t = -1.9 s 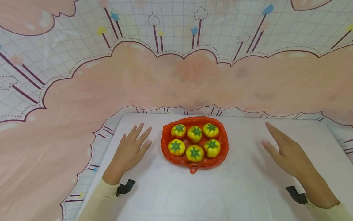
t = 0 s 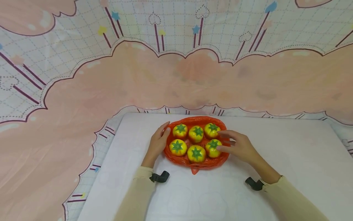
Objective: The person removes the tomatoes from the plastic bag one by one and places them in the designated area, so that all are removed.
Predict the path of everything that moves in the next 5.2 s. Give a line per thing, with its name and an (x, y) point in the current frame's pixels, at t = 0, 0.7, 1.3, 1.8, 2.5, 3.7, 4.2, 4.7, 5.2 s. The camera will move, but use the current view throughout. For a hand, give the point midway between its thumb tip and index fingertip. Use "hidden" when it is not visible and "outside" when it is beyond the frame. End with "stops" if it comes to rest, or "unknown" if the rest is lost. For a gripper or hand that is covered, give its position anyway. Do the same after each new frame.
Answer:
yellow-red tomato with green top: (213, 149) (213, 149) (214, 148) (214, 148) (217, 148) (224, 144) (227, 141) (232, 139) (237, 136)
right hand: (213, 140) (209, 144) (208, 146) (208, 147) (212, 146) (219, 140) (222, 139) (228, 137) (232, 133)

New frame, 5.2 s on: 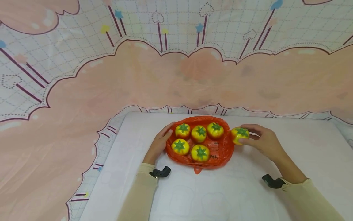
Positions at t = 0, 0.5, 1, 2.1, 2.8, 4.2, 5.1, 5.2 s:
right hand: (235, 133) (240, 130) (243, 128) (244, 125) (241, 126) (243, 125) (243, 118) (241, 118)

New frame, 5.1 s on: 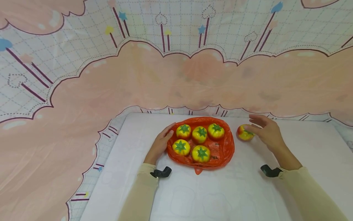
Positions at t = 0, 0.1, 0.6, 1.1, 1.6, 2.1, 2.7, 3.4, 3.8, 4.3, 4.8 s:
right hand: (243, 119) (242, 119) (236, 116) (224, 117) (214, 121) (211, 122) (209, 122) (210, 125) (209, 127) stops

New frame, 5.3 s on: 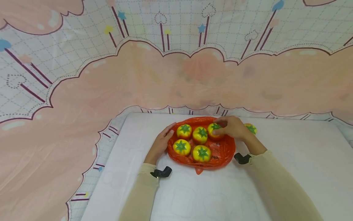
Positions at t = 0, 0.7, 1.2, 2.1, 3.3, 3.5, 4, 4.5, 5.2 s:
yellow-red tomato with green top: (216, 131) (219, 130) (227, 131) (243, 127) (265, 128) (266, 129) (270, 129) (272, 131) (270, 132)
right hand: (209, 128) (212, 127) (220, 129) (237, 123) (259, 122) (259, 123) (263, 125) (265, 125) (264, 128)

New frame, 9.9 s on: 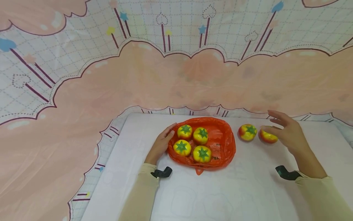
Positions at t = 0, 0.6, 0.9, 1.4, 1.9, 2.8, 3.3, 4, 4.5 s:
right hand: (260, 117) (239, 116) (230, 115) (216, 118) (207, 122) (196, 128) (195, 131) stops

